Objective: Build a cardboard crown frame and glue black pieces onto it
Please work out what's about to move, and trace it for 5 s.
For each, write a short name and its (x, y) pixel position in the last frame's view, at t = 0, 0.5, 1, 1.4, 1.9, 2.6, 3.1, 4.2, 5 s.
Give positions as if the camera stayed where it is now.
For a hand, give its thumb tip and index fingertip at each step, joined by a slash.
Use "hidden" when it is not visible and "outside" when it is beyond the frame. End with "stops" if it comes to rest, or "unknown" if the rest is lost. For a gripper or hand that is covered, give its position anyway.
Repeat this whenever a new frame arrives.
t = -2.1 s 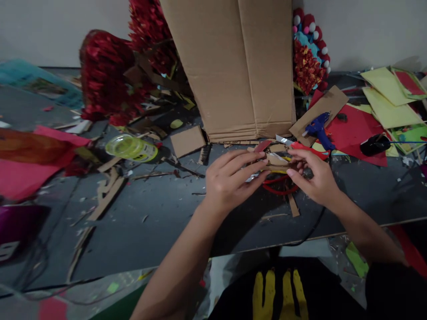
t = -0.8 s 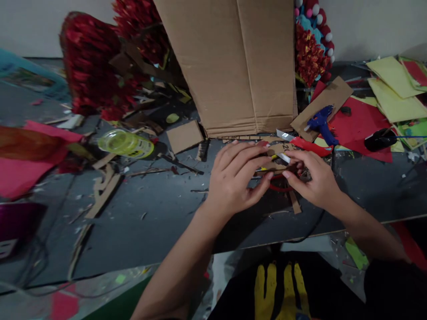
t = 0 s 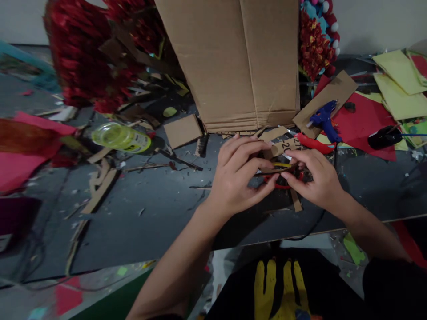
left hand: (276, 176)/(272, 172) (277, 176)/(270, 171) (278, 177)/(269, 172) (267, 170)/(265, 155) (238, 152)/(251, 137) (247, 160)/(256, 140) (252, 159)/(254, 142) (263, 173)/(263, 169) (277, 185)/(273, 170)
right hand: (285, 174)/(279, 157) (286, 174)/(278, 157) (286, 174)/(277, 157) (291, 169)/(286, 152) (309, 165)/(310, 136) (316, 169)/(315, 135) (317, 166)/(327, 132) (309, 179)/(336, 161) (302, 181)/(320, 152)

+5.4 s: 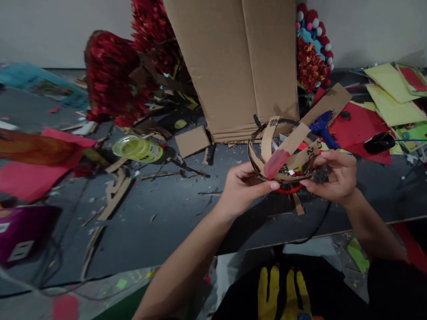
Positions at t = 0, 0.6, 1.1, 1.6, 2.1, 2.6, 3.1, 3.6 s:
cardboard strip crown frame: (282, 154) (281, 152) (276, 157) (273, 157) (272, 158) (271, 160) (273, 156) (273, 156)
left hand: (279, 187)/(276, 172) (279, 186)/(273, 171) (284, 189)/(278, 174) (279, 182)/(275, 176) (281, 180)/(274, 172) (280, 178)/(273, 168) (281, 175)/(278, 169) (286, 177)/(282, 170)
right hand: (301, 184)/(319, 155) (303, 181)/(320, 151) (297, 181)/(304, 150) (301, 175)/(299, 159) (299, 178)/(299, 175) (299, 179)/(304, 185) (293, 181)/(297, 176) (288, 180)/(287, 177)

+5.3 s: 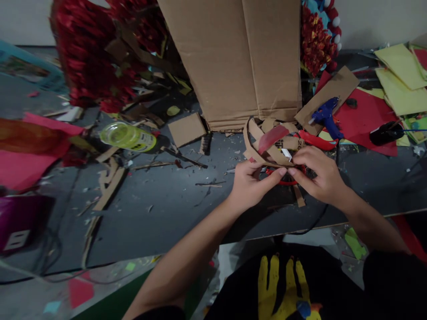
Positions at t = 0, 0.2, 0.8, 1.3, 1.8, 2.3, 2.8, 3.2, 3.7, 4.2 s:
cardboard strip crown frame: (274, 143) (276, 138) (291, 119) (287, 117) (286, 120) (270, 137) (270, 141) (265, 140) (266, 139) (262, 141)
right hand: (290, 170)/(289, 172) (293, 166)/(291, 167) (302, 153)/(299, 152) (295, 152)/(292, 150) (295, 154)/(291, 152) (288, 163)/(282, 160) stops

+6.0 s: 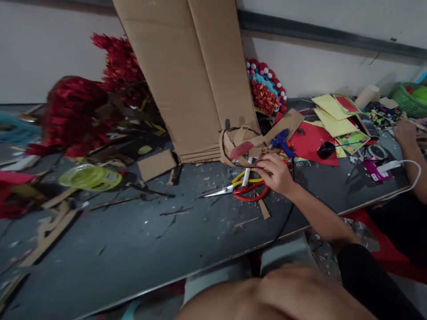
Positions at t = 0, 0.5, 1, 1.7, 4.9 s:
cardboard strip crown frame: (242, 147) (239, 148) (241, 146) (238, 155) (250, 147)

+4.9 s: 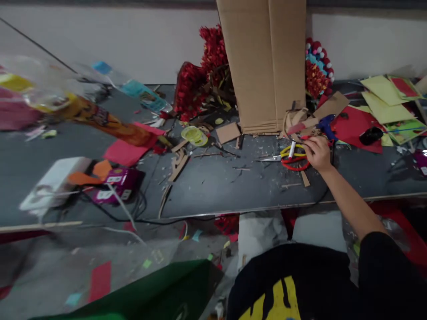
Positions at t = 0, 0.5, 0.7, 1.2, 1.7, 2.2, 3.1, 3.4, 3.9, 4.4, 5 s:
cardboard strip crown frame: (298, 125) (306, 124) (307, 128) (294, 138) (294, 140) (293, 145) (292, 145) (293, 145) (289, 142) (283, 139) (286, 144)
right hand: (306, 147)/(303, 144) (313, 144)/(308, 140) (311, 148)/(306, 144) (308, 150)/(302, 148) (308, 150)/(302, 149) (311, 150)/(303, 146) (310, 150)/(303, 147) (311, 150)/(304, 146) (312, 149)/(311, 139) (302, 156)/(297, 155) (296, 159)/(292, 152)

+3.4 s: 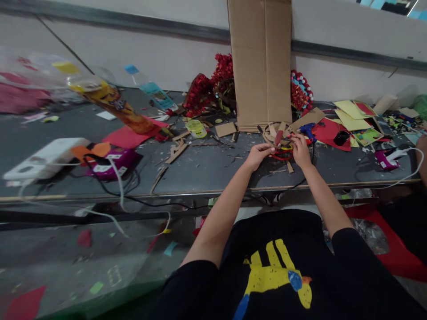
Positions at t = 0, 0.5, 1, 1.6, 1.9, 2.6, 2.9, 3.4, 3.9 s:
cardboard strip crown frame: (278, 138) (274, 135) (270, 133) (272, 137) (273, 138) (290, 127) (283, 135) (278, 134) (277, 134)
left hand: (276, 149)/(274, 150) (276, 149)/(272, 148) (274, 148)/(272, 145) (277, 150)/(275, 148) (279, 153)/(277, 151) (280, 154)/(279, 158) (266, 139)/(268, 145) (270, 132)/(273, 126) (265, 133)/(269, 129)
right hand: (293, 143)/(288, 140) (294, 142)/(293, 134) (286, 149)/(282, 149) (281, 150)/(278, 146) (283, 140)/(280, 136) (288, 116)/(284, 118) (289, 121)/(287, 122) (285, 126)/(286, 124) (291, 131)/(290, 129)

